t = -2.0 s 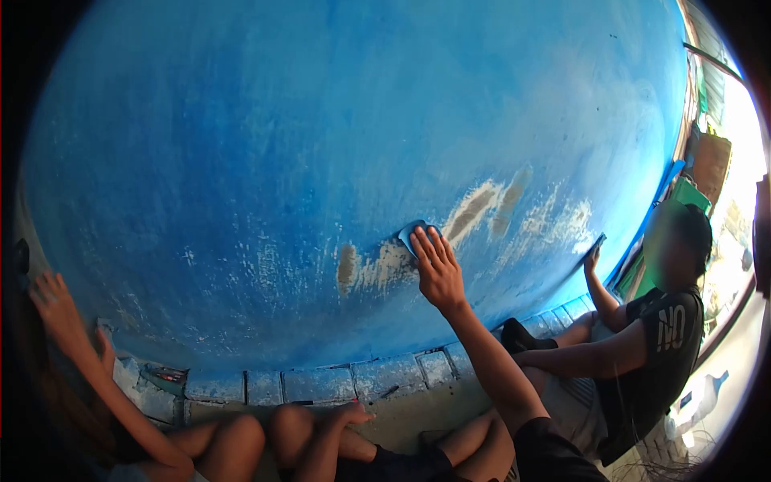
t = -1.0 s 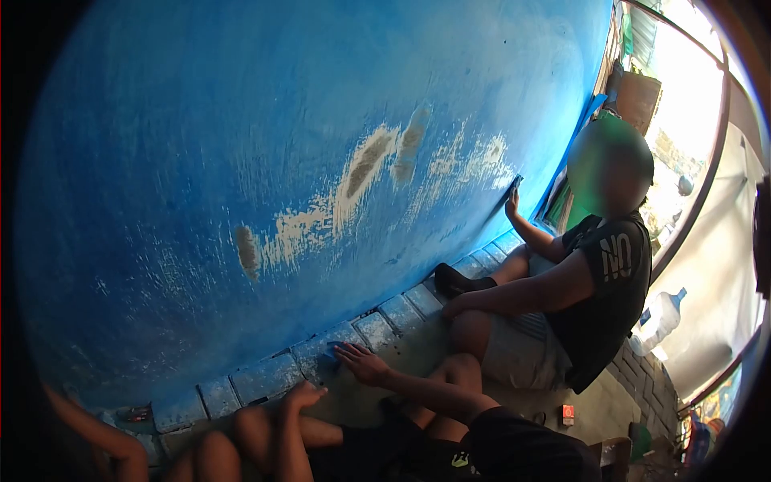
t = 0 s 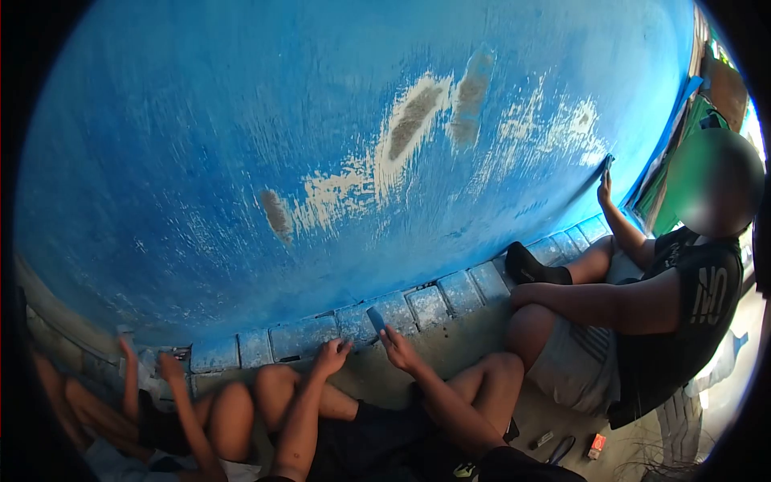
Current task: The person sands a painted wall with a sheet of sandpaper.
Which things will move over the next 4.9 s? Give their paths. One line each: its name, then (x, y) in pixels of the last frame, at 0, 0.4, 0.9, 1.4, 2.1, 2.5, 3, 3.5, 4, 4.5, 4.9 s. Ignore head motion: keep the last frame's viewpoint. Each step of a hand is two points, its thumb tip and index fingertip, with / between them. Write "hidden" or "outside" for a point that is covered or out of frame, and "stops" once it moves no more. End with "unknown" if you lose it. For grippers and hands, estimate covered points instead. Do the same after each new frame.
blue sandpaper sheet: (377, 322) (360, 345) (361, 342) (361, 342) (361, 342) (361, 343) (367, 346) (370, 345) (374, 341) (363, 352) (364, 351)
left hand: (351, 344)/(343, 350) (336, 330)/(335, 336) (341, 330)/(344, 339) (345, 330)/(345, 338) (345, 329)/(346, 334) (342, 332)/(344, 340) (346, 331)/(347, 340) (354, 337)/(354, 326) (345, 325)/(350, 336) (340, 324)/(357, 335) (346, 326)/(365, 342)
right hand: (381, 332)/(384, 325) (369, 350)/(369, 344) (368, 346)/(368, 342) (369, 346)/(370, 342) (368, 345)/(366, 341) (368, 347)/(367, 344) (373, 342)/(376, 340) (374, 338)/(377, 334) (382, 332)/(384, 328) (369, 342)/(365, 343) (370, 340)/(371, 337)

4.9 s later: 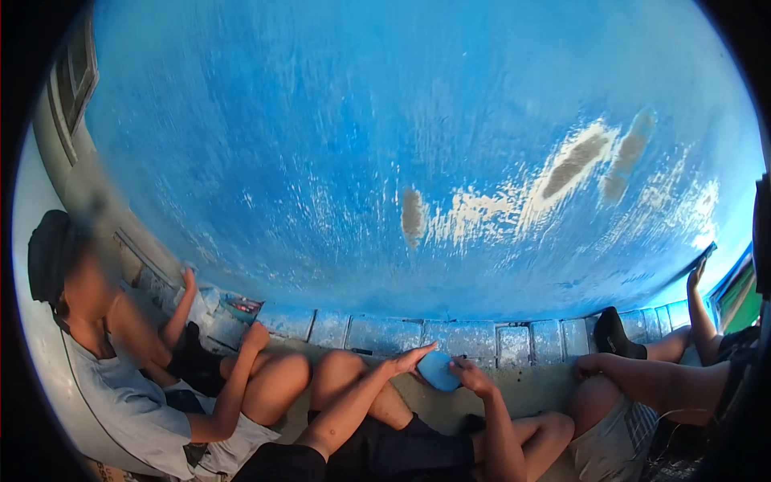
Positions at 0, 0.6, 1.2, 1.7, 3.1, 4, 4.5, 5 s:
blue sandpaper sheet: (440, 370) (430, 368) (449, 356) (496, 320) (463, 223) (466, 225) (465, 225) (475, 123)
left hand: (434, 342)/(443, 361) (416, 347)/(422, 353) (441, 338)/(440, 341) (450, 311)/(459, 300) (484, 273)/(474, 226) (489, 270)/(479, 227) (487, 268)/(480, 227) (536, 185)/(502, 124)
right hand: (450, 362)/(451, 358) (450, 358)/(448, 360) (506, 376)/(502, 376) (510, 424)/(511, 422) (446, 372)/(445, 373) (444, 371)/(445, 367) (452, 380)/(454, 377) (443, 380)/(443, 376)

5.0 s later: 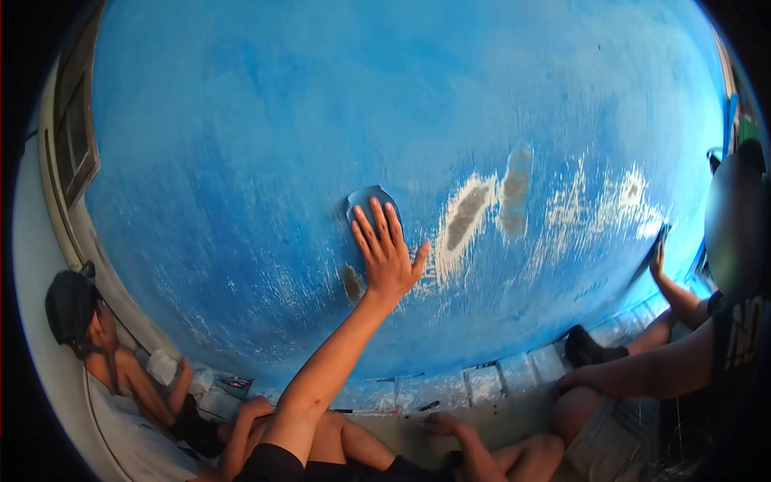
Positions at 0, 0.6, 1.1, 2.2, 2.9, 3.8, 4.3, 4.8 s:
blue sandpaper sheet: (371, 210) (380, 261) (376, 309) (364, 276) (375, 331) (375, 291) (362, 258) (360, 300)
left hand: (428, 241)/(389, 205) (430, 293)/(397, 258) (407, 332)/(390, 304) (414, 297)/(377, 270) (413, 351)/(392, 325) (412, 317)/(390, 288) (413, 287)/(380, 253) (402, 322)/(368, 295)
right hand: (421, 425)/(423, 423) (429, 428)/(432, 422) (428, 424)/(433, 422) (431, 398)/(442, 417) (427, 411)/(432, 414) stops

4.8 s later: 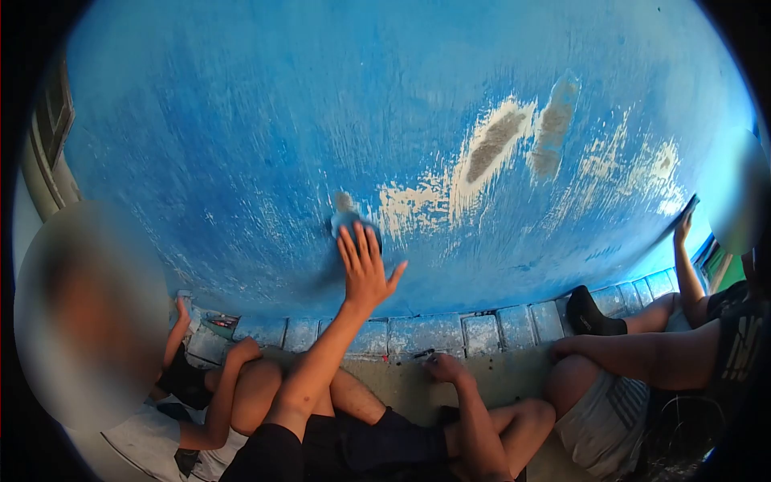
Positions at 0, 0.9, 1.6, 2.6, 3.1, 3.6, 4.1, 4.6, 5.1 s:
blue sandpaper sheet: (355, 234) (344, 220) hidden (346, 261) (328, 222) (336, 266) (293, 190) outside (511, 171)

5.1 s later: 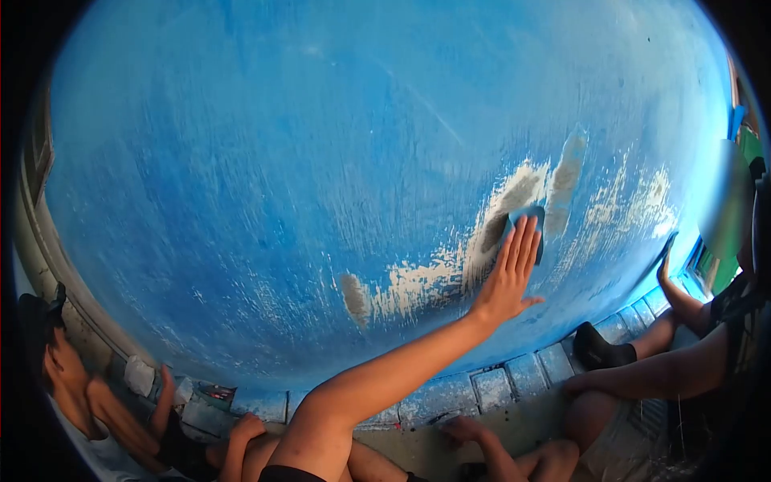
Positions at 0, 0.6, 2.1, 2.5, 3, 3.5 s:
blue sandpaper sheet: (524, 235) (445, 296) hidden (381, 76) (402, 181) (436, 228)
left hand: (544, 296)/(532, 228) (445, 342)/(459, 299) unknown
right hand: (441, 429)/(445, 438) (437, 431)/(442, 434) (439, 447)/(442, 445) (446, 438)/(449, 434) (451, 441)/(453, 436) (446, 436)/(452, 434)

